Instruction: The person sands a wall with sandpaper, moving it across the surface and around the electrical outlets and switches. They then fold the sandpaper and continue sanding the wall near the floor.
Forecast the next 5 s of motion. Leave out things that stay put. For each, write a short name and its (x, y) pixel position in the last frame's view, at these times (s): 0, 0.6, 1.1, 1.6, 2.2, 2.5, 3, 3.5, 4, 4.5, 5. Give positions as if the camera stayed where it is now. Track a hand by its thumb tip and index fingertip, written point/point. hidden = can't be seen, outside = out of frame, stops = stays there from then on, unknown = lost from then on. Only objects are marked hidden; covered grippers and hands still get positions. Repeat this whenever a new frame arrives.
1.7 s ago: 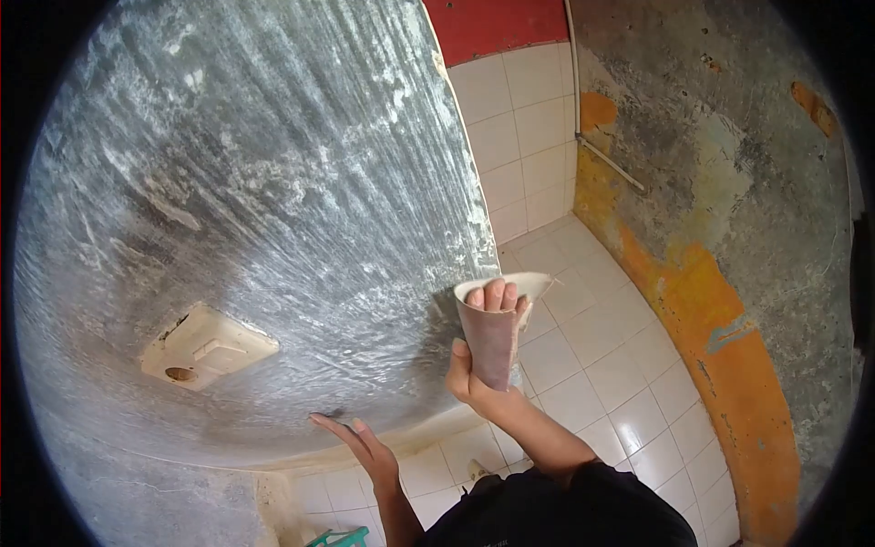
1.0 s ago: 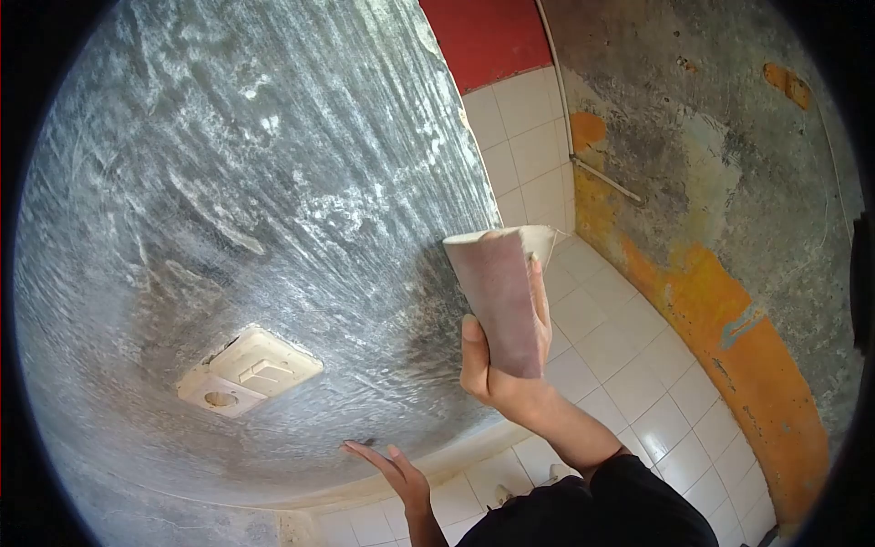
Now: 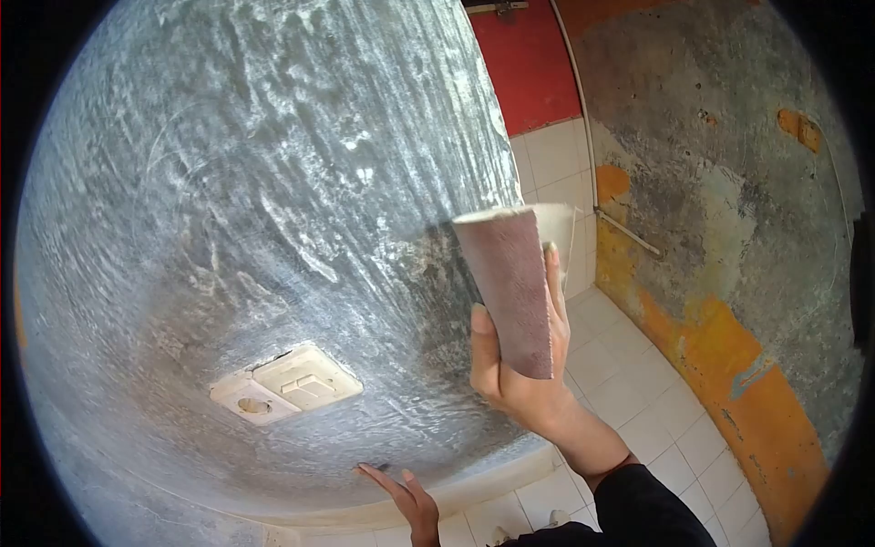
reddish-brown sandpaper sheet: (515, 278) (460, 279) (388, 318) (389, 360) (380, 375) (395, 386) (372, 363) (371, 346) (389, 367) (402, 387) (404, 394)
right hand: (483, 315)/(487, 259) (431, 315)/(424, 236) (385, 356)/(352, 292) (385, 390)/(356, 344) (349, 406)/(363, 344) (367, 408)/(372, 355) (350, 388)/(345, 335) (344, 379)/(347, 316) (363, 391)/(365, 333) (376, 407)/(380, 355) (377, 404)/(378, 355)

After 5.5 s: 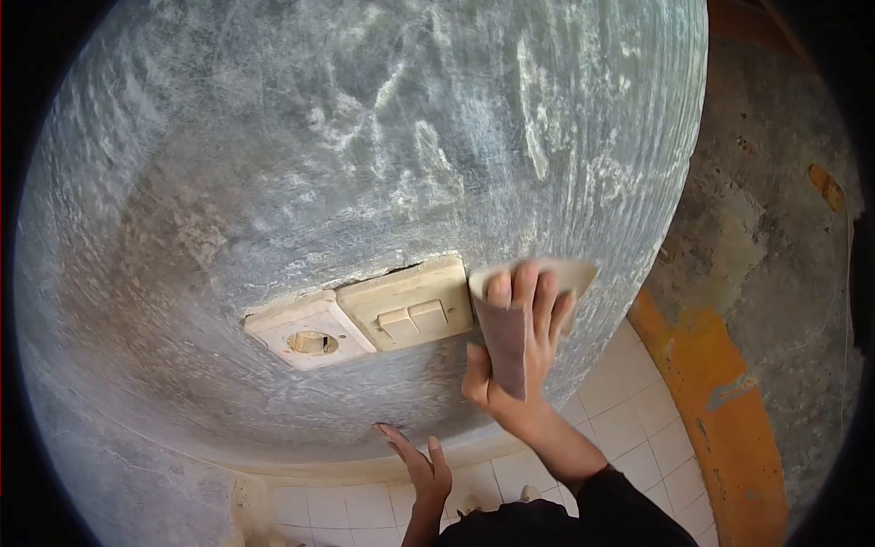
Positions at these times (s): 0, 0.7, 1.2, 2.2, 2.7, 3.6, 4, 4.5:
reddish-brown sandpaper sheet: (513, 321) (527, 317) (516, 337) (525, 262) (513, 256) (538, 351) (510, 385) (500, 392)
right hand: (476, 341)/(497, 275) (487, 346)/(511, 279) (480, 354)/(497, 293) (476, 304)/(502, 216) (468, 301)/(486, 220) (494, 361)/(502, 314) (481, 392)/(483, 360) (472, 392)/(475, 365)

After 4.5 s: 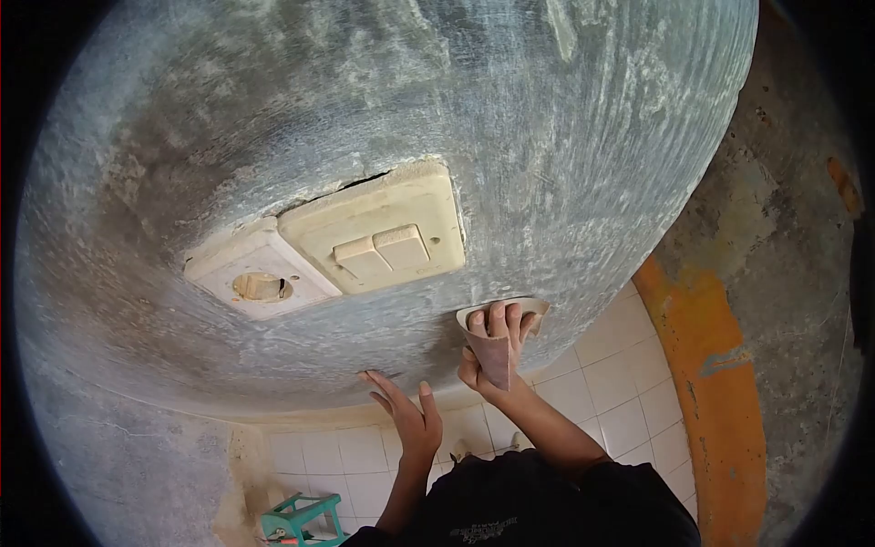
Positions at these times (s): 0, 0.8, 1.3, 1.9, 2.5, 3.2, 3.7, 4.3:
right hand: (464, 340)/(468, 310) (457, 338)/(463, 297) (458, 342)/(469, 294) (464, 346)/(471, 292) (460, 351)/(467, 294) (456, 342)/(465, 289) (459, 339)/(468, 288) (466, 336)/(474, 288)

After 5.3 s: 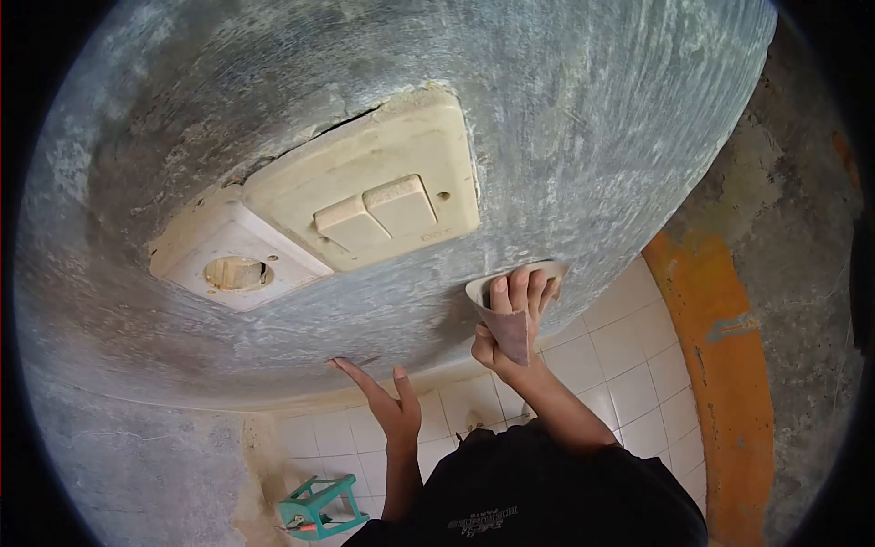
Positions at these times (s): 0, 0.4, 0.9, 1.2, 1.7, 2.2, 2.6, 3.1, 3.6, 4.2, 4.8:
reddish-brown sandpaper sheet: (510, 316) (505, 315) (515, 317) (520, 319) (509, 322) (482, 314) (478, 306) (589, 311) (592, 320) (546, 338) (571, 315)
right hand: (476, 312)/(487, 278) (477, 321)/(477, 285) (483, 325)/(479, 285) (485, 329)/(482, 294) (478, 322)/(476, 295) (451, 326)/(452, 286) (431, 321)/(448, 278) (552, 307)/(593, 284) (568, 315)/(573, 302) (526, 341)/(546, 314) (547, 324)/(568, 294)

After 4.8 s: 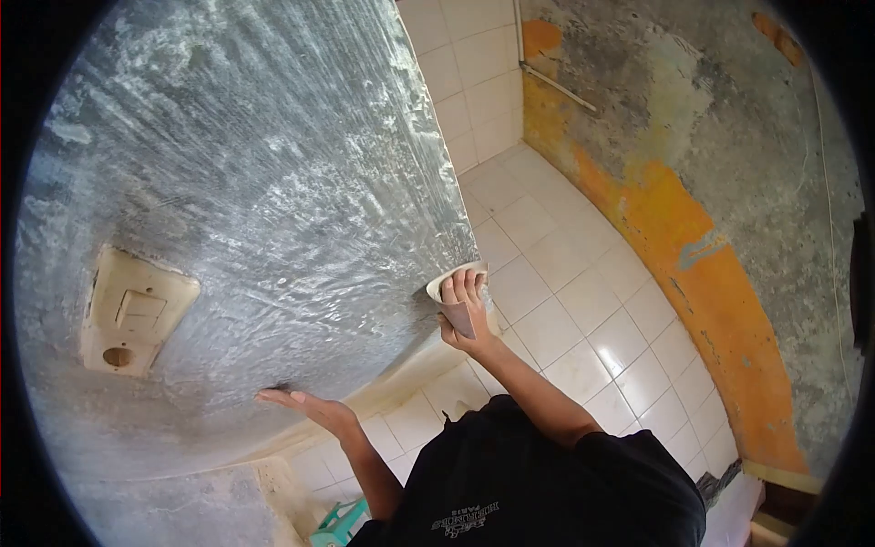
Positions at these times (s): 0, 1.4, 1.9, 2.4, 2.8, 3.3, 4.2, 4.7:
reddish-brown sandpaper sheet: (457, 299) (481, 302) (482, 309) (484, 313) (485, 311) (475, 323) (489, 315) (483, 314)
left hand: (296, 395)/(264, 395) (344, 378)/(322, 370) stops
right hand: (436, 315)/(443, 280) (461, 315)/(467, 282) (462, 321)/(468, 286) (468, 324)/(473, 293) (470, 322)/(473, 292) (467, 331)/(467, 302) (470, 318)/(479, 298) (494, 302)/(485, 305)

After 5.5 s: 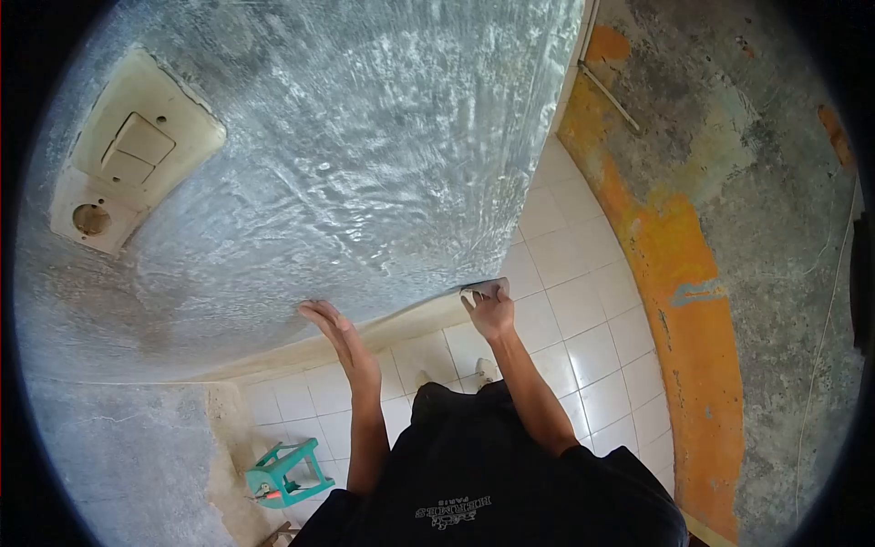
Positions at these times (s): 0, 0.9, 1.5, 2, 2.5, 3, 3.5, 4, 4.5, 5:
reddish-brown sandpaper sheet: (485, 289) (482, 286) (481, 288) (483, 288) (483, 290) (476, 289) (455, 293) (444, 299) stops
left hand: (341, 321)/(304, 307) (310, 345)/(323, 327) (260, 320)/(293, 312) (252, 319)/(290, 315) (253, 318)/(292, 315) (252, 317)/(296, 316) (252, 317)/(295, 316) (253, 318)/(295, 315) (258, 318)/(295, 315) (262, 317)/(297, 314)
right hand: (501, 285)/(487, 277) (503, 280)/(490, 276) (497, 281)/(485, 279) (501, 282)/(488, 278) (500, 284)/(487, 279) (489, 282)/(478, 276) (467, 289)/(452, 285) (450, 294)/(436, 288) (442, 298)/(427, 297) (439, 300)/(433, 299)

